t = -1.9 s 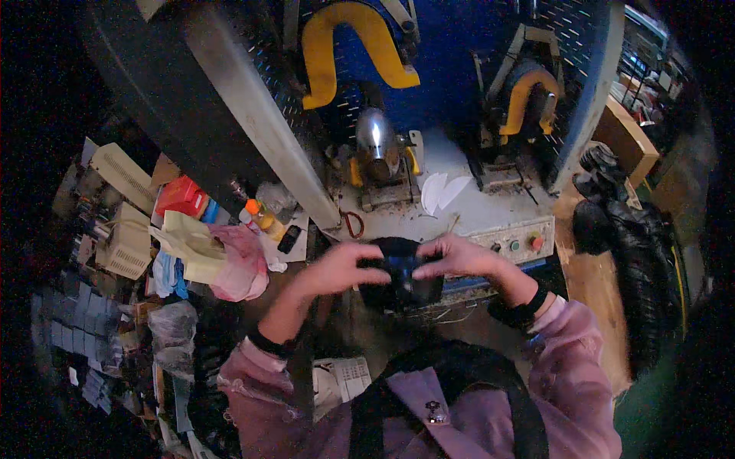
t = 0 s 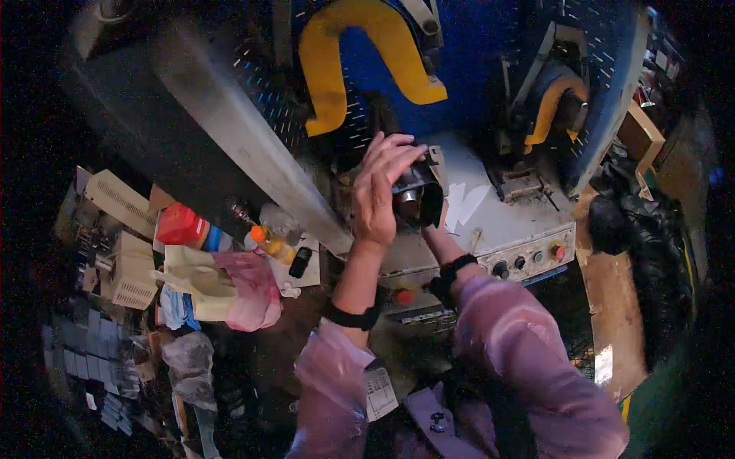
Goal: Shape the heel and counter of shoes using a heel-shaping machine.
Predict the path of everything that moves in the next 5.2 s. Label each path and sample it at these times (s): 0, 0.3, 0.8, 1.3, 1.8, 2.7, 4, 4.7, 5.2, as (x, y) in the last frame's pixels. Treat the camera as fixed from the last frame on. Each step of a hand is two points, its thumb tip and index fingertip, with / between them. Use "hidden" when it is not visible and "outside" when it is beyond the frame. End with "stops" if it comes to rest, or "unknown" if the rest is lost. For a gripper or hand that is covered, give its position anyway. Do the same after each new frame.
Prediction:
black leather shoe upper: (416, 189) (409, 176) (421, 170) (407, 130) (384, 154) hidden hidden hidden hidden
black leather shoe upper: (560, 115) (560, 115) (560, 115) (560, 115) (560, 115) (630, 251) (610, 219) stops
left hand: (381, 170)/(422, 148) (326, 232)/(357, 201) (362, 257)/(395, 254) (364, 280)/(391, 278) (394, 291)/(414, 289) (612, 257)/(625, 234) (610, 253)/(616, 243) (317, 421)/(313, 416) (270, 443)/(270, 441)
right hand: (419, 190)/(418, 185) (416, 180)/(413, 175) (427, 184)/(422, 179) (427, 166)/(424, 161) (407, 178)/(412, 172) (624, 212)/(611, 220) (615, 233)/(618, 227) (594, 229)/(601, 223) (470, 279)/(464, 270)

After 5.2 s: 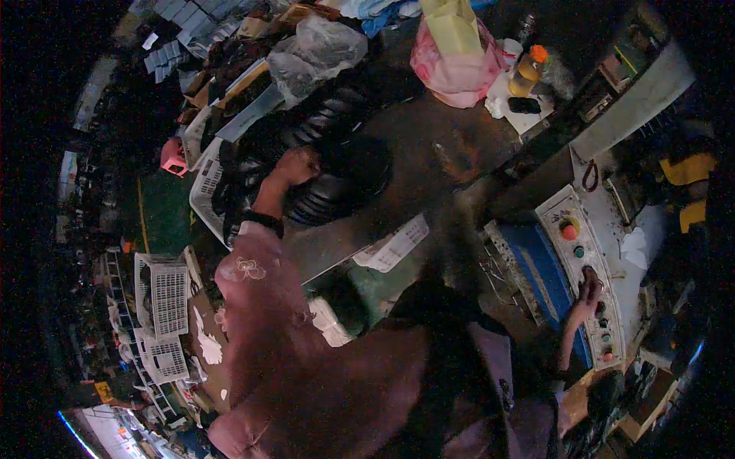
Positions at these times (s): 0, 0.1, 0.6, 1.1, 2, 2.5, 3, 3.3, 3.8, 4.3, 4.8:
black leather shoe upper: (350, 164) (352, 163) (522, 228) (637, 334) (680, 364) hidden hidden hidden hidden (689, 344) (683, 327)
left hand: (309, 177)/(310, 174) (311, 171)/(312, 169) (502, 221)/(509, 212) (597, 321)/(598, 306) unknown
right hand: (587, 285)/(591, 275) (576, 269)/(577, 258) (515, 249)/(525, 222) (600, 345)/(608, 333) unknown

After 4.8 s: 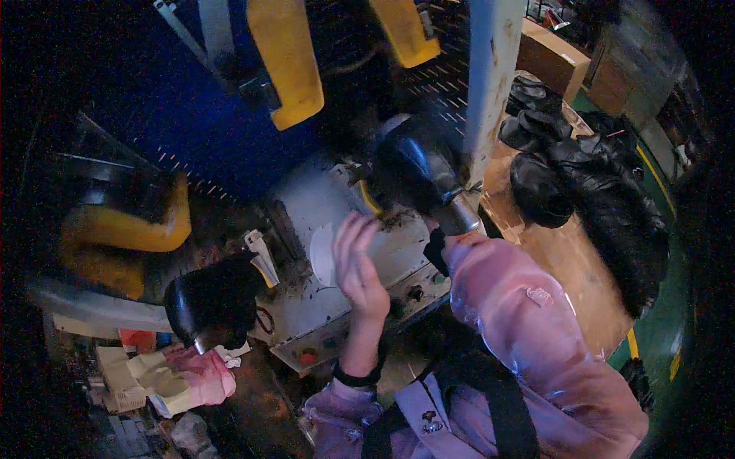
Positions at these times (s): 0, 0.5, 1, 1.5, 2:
black leather shoe upper: (212, 304) (212, 304) (212, 304) (212, 304) (348, 389)
black leather shoe upper: (416, 161) (386, 138) (392, 134) (402, 131) (402, 131)
left hand: (357, 252)/(368, 222) (374, 267)/(390, 255) (336, 290)/(355, 278) (205, 345)/(191, 335) (340, 408)/(340, 397)
right hand: (429, 201)/(433, 191) (405, 165)/(413, 154) (399, 149)/(409, 137) (411, 164)/(404, 165) (373, 322)/(366, 334)

